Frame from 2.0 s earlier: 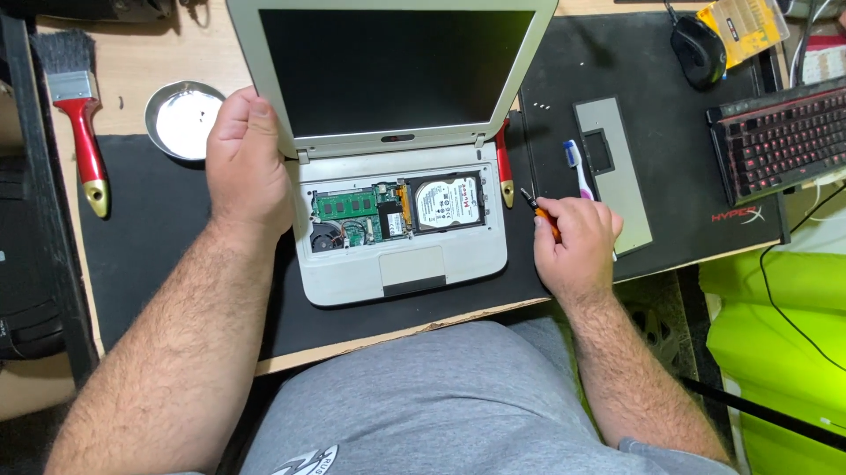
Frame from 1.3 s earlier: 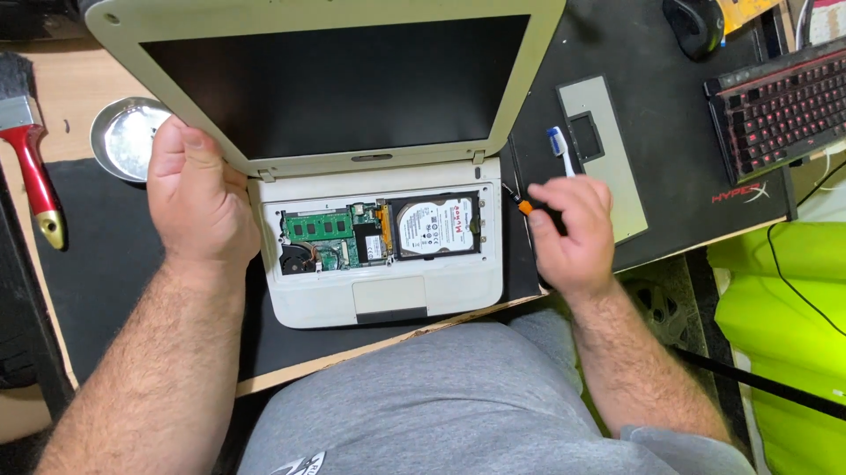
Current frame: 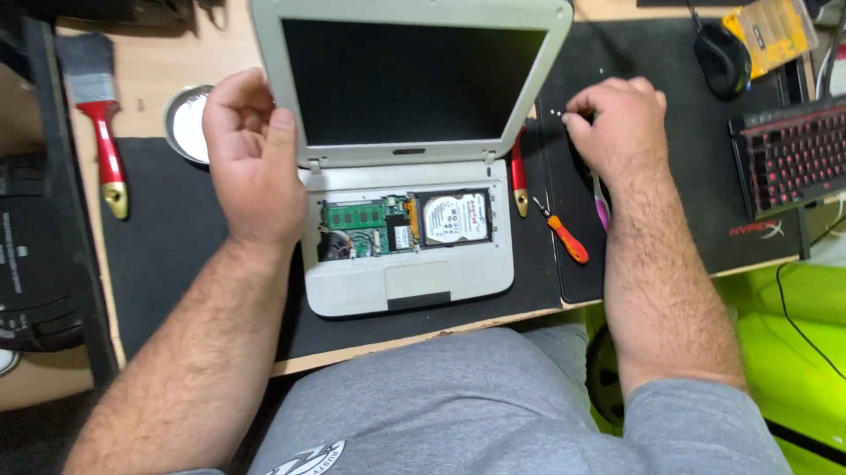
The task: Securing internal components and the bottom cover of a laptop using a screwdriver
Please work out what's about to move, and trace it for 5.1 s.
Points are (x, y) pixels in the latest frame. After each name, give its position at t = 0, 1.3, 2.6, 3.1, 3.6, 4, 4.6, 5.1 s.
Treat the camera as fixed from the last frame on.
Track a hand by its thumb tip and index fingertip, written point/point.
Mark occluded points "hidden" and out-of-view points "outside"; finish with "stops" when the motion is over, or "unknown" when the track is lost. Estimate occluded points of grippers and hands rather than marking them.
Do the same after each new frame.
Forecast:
orange-handled screwdriver: (562, 234) (562, 234) hidden (565, 233) (530, 260) (507, 268) (493, 257) (488, 259)
tiny screw: hidden (439, 253) (435, 275) (419, 228) (422, 235) (424, 253) stops
left hand: (285, 112)/(264, 74) (438, 249)/(442, 249) (436, 275)/(431, 277) (413, 223)/(413, 228) (416, 227)/(419, 229) (421, 237)/(424, 236) (422, 241)/(424, 242) (422, 246)/(422, 243)
right hand: (568, 115)/(569, 110) (439, 257)/(445, 249) (471, 269)/(467, 265) (564, 253)/(566, 217) (541, 281)/(572, 282) (528, 286)/(575, 267) (512, 273)/(555, 260) (494, 280)/(529, 256)

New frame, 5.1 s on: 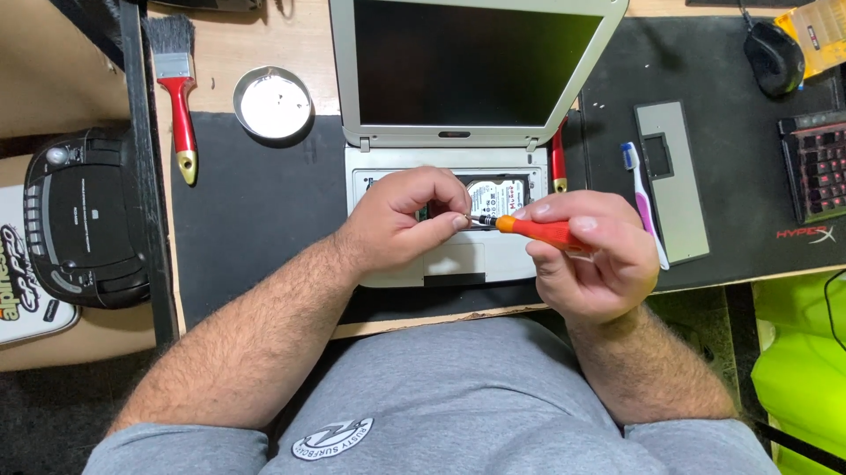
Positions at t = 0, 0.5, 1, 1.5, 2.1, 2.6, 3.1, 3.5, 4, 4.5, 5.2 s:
orange-handled screwdriver: (529, 228) (522, 186) (484, 217) (471, 223) (463, 225) (468, 223) (463, 223) (466, 225) (473, 220) (472, 219) (586, 207)
tiny screw: (471, 219) (461, 191) (457, 225) hidden hidden hidden hidden hidden hidden hidden (540, 211)
left hand: (462, 219)/(462, 216) (414, 156)/(412, 155) (346, 101)/(322, 71) (361, 105)/(339, 76) (374, 107)/(350, 74) (374, 107)/(350, 78) (375, 107)/(351, 77) (375, 107)/(352, 79) (376, 107)/(351, 76) (377, 108)/(352, 82) (380, 110)/(352, 72)
right hand: (534, 247)/(572, 221) (524, 201)/(568, 157) (484, 236)/(490, 210) (478, 231)/(476, 216) (484, 235)/(468, 227) (468, 245)/(467, 232) (458, 238)/(459, 226) (489, 242)/(476, 227) (502, 246)/(485, 211) (491, 228)/(480, 206) (597, 212)/(622, 187)

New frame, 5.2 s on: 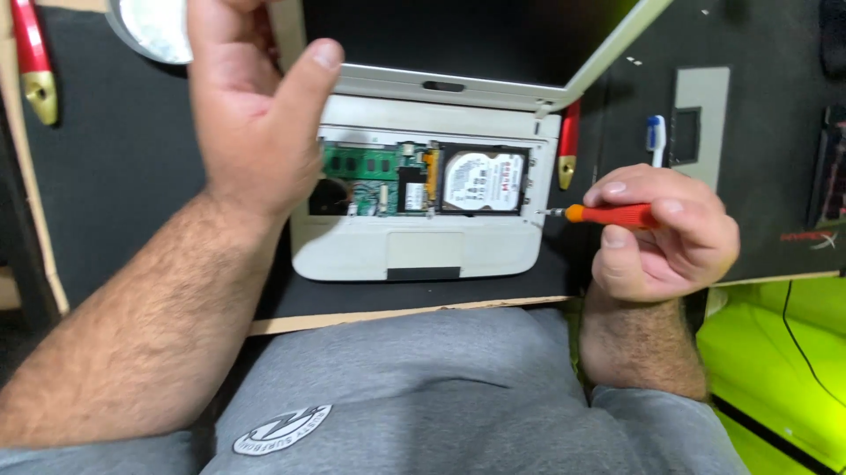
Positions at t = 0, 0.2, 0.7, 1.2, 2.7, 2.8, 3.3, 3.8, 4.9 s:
orange-handled screwdriver: (600, 214) (592, 224) (573, 226) (560, 229) (567, 243) (569, 235) (570, 231) (567, 240) (566, 244)
tiny screw: (541, 212) (542, 221) (543, 216) (540, 217) (533, 232) stops
left hand: (329, 42)/outside (320, 44)/outside (306, 46)/outside (318, 47)/outside (334, 49)/outside stops
right hand: (613, 226)/(657, 204) (595, 235)/(628, 214) (572, 233)/(594, 223) (544, 238)/(572, 232) (550, 240)/(597, 274) (550, 245)/(601, 256) (567, 235)/(579, 240) (535, 244)/(595, 263) (542, 235)/(593, 255)

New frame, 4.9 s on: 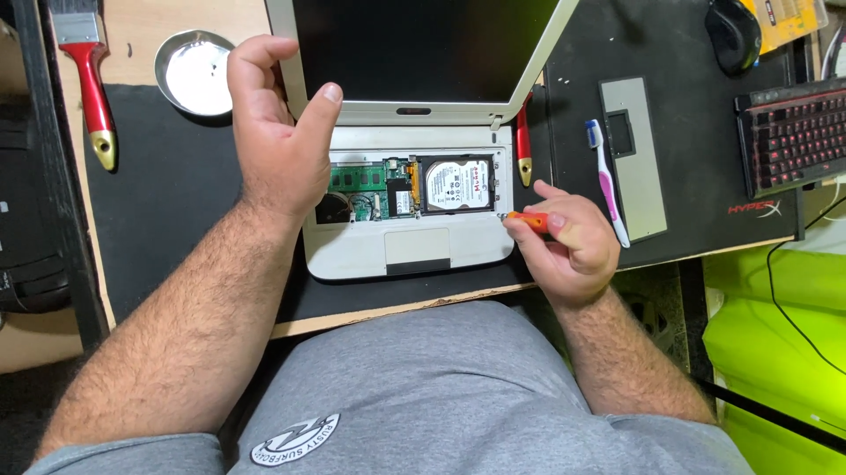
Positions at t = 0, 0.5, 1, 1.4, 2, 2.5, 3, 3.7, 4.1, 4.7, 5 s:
orange-handled screwdriver: (529, 220) (534, 219) (535, 216) (618, 72) (631, 91) (495, 147) (490, 168) (473, 185) (466, 195) (543, 145) (534, 147)
tiny screw: (566, 80) (566, 80) (566, 80) (566, 80) (561, 87) (419, 173) (419, 184) (419, 193) (449, 174) (494, 146) (494, 147)
left hand: (330, 90)/(290, 44) (330, 91)/(290, 45) (329, 90)/(289, 44) (326, 90)/(288, 44) (373, 142)/(373, 115) (425, 180)/(434, 154) (426, 186)/(426, 186) (428, 195)/(420, 193) (430, 199)/(423, 194) (393, 144)/(390, 128) (335, 115)/(320, 86)
right hand: (510, 219)/(549, 222) (516, 222)/(557, 229) (517, 220)/(541, 207) (620, 69)/(658, 57) (642, 88)/(685, 85) (519, 141)/(556, 118) (507, 176)/(559, 151) (478, 196)/(526, 175) (459, 210)/(504, 186) (550, 148)/(589, 138) (535, 148)/(568, 136)

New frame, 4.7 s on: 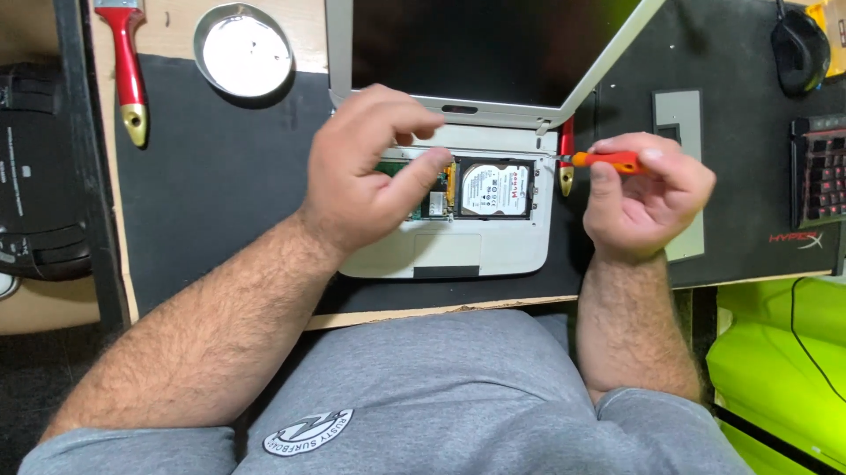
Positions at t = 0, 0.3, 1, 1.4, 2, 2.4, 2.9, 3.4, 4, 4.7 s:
orange-handled screwdriver: (598, 160) (586, 159) (575, 154) (577, 155) (576, 151) (582, 158) (585, 150) (583, 156) (585, 149) (577, 151)
left hand: (445, 148)/(442, 130) (389, 113)/(377, 80) (369, 75)/(324, 13) (371, 76)/(322, 12) (373, 82)/(322, 11) (374, 83)/(321, 11) (375, 84)/(323, 11) (377, 86)/(324, 11) stops
right hand: (605, 163)/(652, 158) (586, 160)/(626, 153) (579, 161)/(600, 147) (578, 153)/(601, 170) (577, 150)/(597, 146) (570, 151)/(606, 169) (589, 157)/(621, 150) (576, 138)/(606, 168) (584, 143)/(615, 141) (557, 144)/(587, 147)

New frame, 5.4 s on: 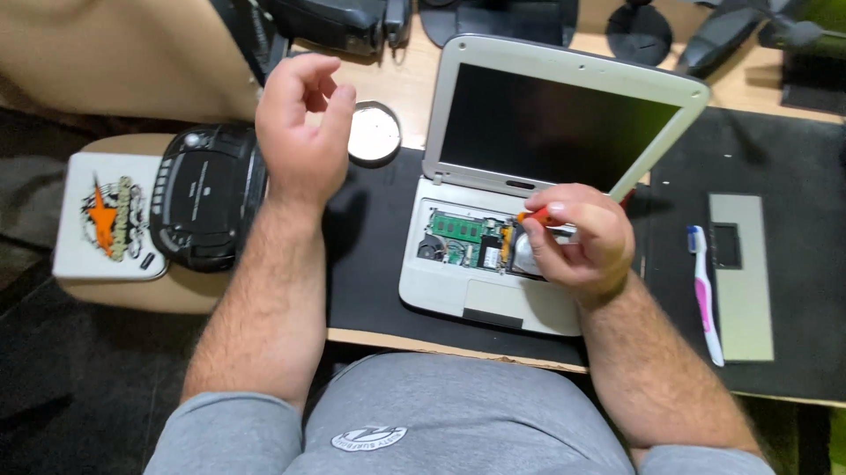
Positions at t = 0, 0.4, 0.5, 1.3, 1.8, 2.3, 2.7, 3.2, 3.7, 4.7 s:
orange-handled screwdriver: (535, 216) (536, 218) (534, 219) (535, 217) (537, 215) (536, 216) (544, 221) (539, 231) (532, 234) (528, 231)
tiny screw: hidden hidden hidden hidden hidden (456, 190) (478, 221) (485, 233) stops
left hand: (342, 87)/(336, 67) (368, 132)/(374, 128) (358, 130)/(373, 125) (393, 135)/(391, 135) (380, 121)/(382, 129) (451, 191)/(453, 185) (476, 221)/(479, 207) (480, 233)/(480, 226) (480, 234)/(478, 226) (484, 232)/(485, 227)
right hand: (529, 218)/(550, 209) (526, 224)/(547, 205) (525, 226)/(547, 206) (527, 223)/(548, 204) (530, 220)/(549, 199) (527, 221)/(551, 202) (544, 231)/(578, 216) (540, 247)/(578, 231) (530, 248)/(562, 233) (524, 244)/(554, 224)

